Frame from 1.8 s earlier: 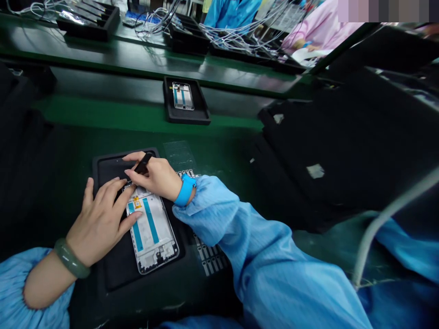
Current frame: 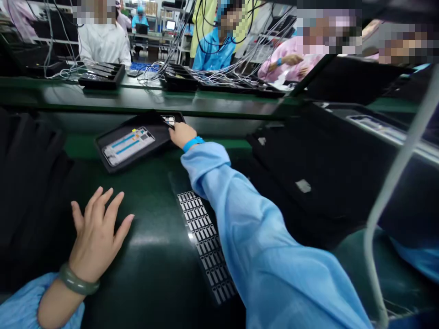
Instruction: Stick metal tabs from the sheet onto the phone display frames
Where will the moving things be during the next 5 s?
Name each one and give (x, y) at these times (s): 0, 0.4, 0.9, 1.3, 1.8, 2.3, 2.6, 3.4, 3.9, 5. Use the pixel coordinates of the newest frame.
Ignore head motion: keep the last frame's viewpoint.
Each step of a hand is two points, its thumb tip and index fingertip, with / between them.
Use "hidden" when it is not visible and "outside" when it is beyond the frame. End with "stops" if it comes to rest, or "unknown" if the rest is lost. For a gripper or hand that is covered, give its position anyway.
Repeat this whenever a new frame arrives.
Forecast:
black tweezers: hidden hidden (164, 219) (205, 186) (208, 183) (208, 183) (212, 181) (167, 182) (149, 194) (147, 194)
black tray with phone display frame: (134, 142) (100, 132) stops
black tray with phone display frame: (171, 120) (168, 128) (155, 180) (154, 265) stops
small metal tab: hidden hidden hidden hidden hidden hidden (194, 191) (144, 203) (133, 212) (133, 212)
left hand: (128, 216)/(122, 194) (128, 221)/(127, 203) (121, 217)/(120, 194) (126, 218)/(125, 193) (202, 264)/(204, 235) (203, 262)/(204, 236) (202, 261)/(204, 236) (133, 242)/(131, 214) (136, 257)/(130, 226) (135, 248)/(136, 219)
right hand: (166, 130)/(170, 132) (171, 148)/(172, 141) (169, 207)/(168, 207) (202, 179)/(194, 191) (198, 178)/(200, 181) (197, 178)/(200, 181) (204, 172)/(201, 177) (151, 180)/(152, 183) (135, 193)/(135, 195) (131, 197)/(132, 196)

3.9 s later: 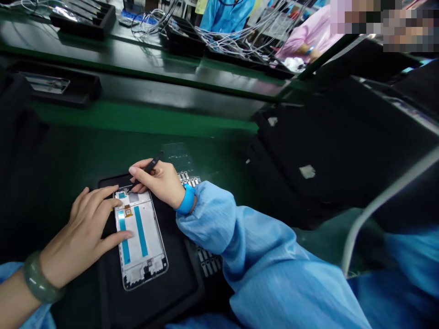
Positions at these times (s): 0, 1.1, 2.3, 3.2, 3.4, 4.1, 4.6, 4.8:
black tweezers: (145, 171) (143, 171) (136, 172) (125, 186) (139, 170) (136, 173) (127, 173) (131, 171)
left hand: (129, 234)/(122, 204) (128, 226)/(129, 196) (129, 224)/(126, 193) stops
right hand: (129, 169)/(128, 171) (124, 174)/(125, 172) (125, 178)/(121, 172) (119, 186)/(111, 182) (123, 177)/(122, 173) (121, 180)/(121, 176) (116, 180)/(113, 175) (118, 178)/(116, 173)

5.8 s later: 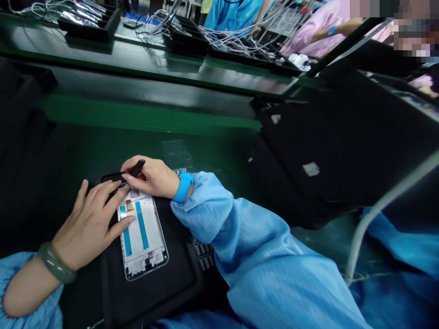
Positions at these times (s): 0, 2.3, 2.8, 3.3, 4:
black tweezers: (136, 171) (207, 162) stops
right hand: (124, 174)/(122, 171) (194, 161)/(198, 163) (193, 161)/(197, 162) stops

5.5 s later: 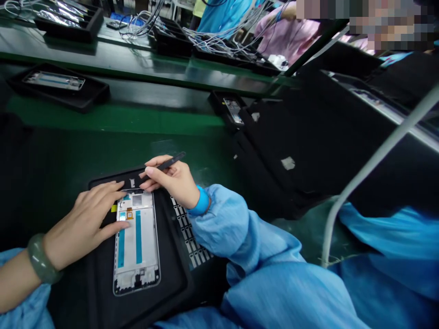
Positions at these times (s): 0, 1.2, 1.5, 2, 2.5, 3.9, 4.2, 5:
black tweezers: (163, 166) (151, 186) (151, 185) (150, 173) (145, 179) (144, 179) (142, 182) (137, 180)
small metal tab: (132, 183) (128, 198) (126, 198) hidden hidden hidden hidden hidden
left hand: (128, 222)/(127, 194) (124, 228)/(128, 206) (125, 226)/(128, 204) stops
right hand: (145, 169)/(147, 164) (134, 191)/(134, 190) (134, 186)/(137, 185) (132, 178)/(133, 172) (131, 186)/(129, 179) (132, 188)/(126, 177) (129, 187)/(124, 180) (127, 186)/(120, 180)

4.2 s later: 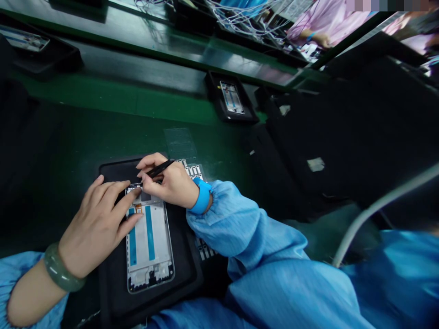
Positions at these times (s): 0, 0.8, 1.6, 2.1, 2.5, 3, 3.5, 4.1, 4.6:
black tweezers: (156, 171) (152, 169) (161, 171) (158, 175) (152, 172) (146, 167) (153, 166) (172, 151) hidden
black tray with phone display frame: (150, 237) (150, 237) (150, 237) (150, 237) (150, 237) (150, 237) (150, 237) (150, 237) (143, 168)
left hand: (136, 213)/(139, 190) (137, 213)/(140, 189) (138, 217)/(139, 190) (138, 217)/(139, 191) (138, 217)/(137, 191) (138, 218)/(138, 190) (137, 217)/(137, 190) (137, 217)/(140, 192) (95, 187)/(93, 162)
right hand: (143, 176)/(138, 168) (141, 175)/(133, 168) (143, 176)/(142, 169) (143, 179)/(139, 175) (138, 178)/(135, 172) (134, 173)/(129, 166) (140, 173)/(135, 166) (155, 155)/(150, 154) (176, 117)/(173, 115)

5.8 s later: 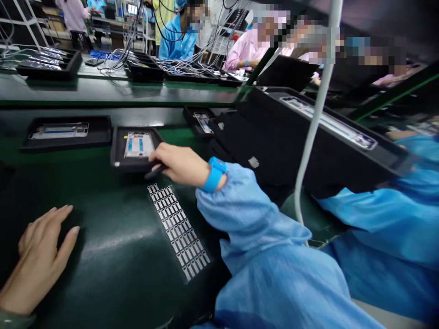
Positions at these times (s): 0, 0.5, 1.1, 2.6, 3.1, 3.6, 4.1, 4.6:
black tweezers: (155, 171) (182, 254) (174, 175) (132, 193) (112, 204) (115, 202) (115, 204) (118, 187)
black tray with phone display frame: (137, 148) (120, 268) stops
small metal tab: hidden hidden (156, 189) (111, 218) (90, 227) (93, 226) (94, 227) hidden
left hand: (74, 230)/(74, 208) (78, 228)/(81, 201) (158, 223)/(160, 205) (115, 226)/(115, 229) (94, 267)/(93, 241) (96, 267)/(95, 242) (98, 266)/(98, 235) (101, 256)/(102, 231)
right hand: (157, 169)/(150, 163) (160, 257)/(156, 253) (160, 177)/(164, 178) (113, 206)/(114, 199) (90, 215)/(99, 210) (91, 218)/(98, 214) (94, 218)/(98, 215) (91, 202)/(99, 197)

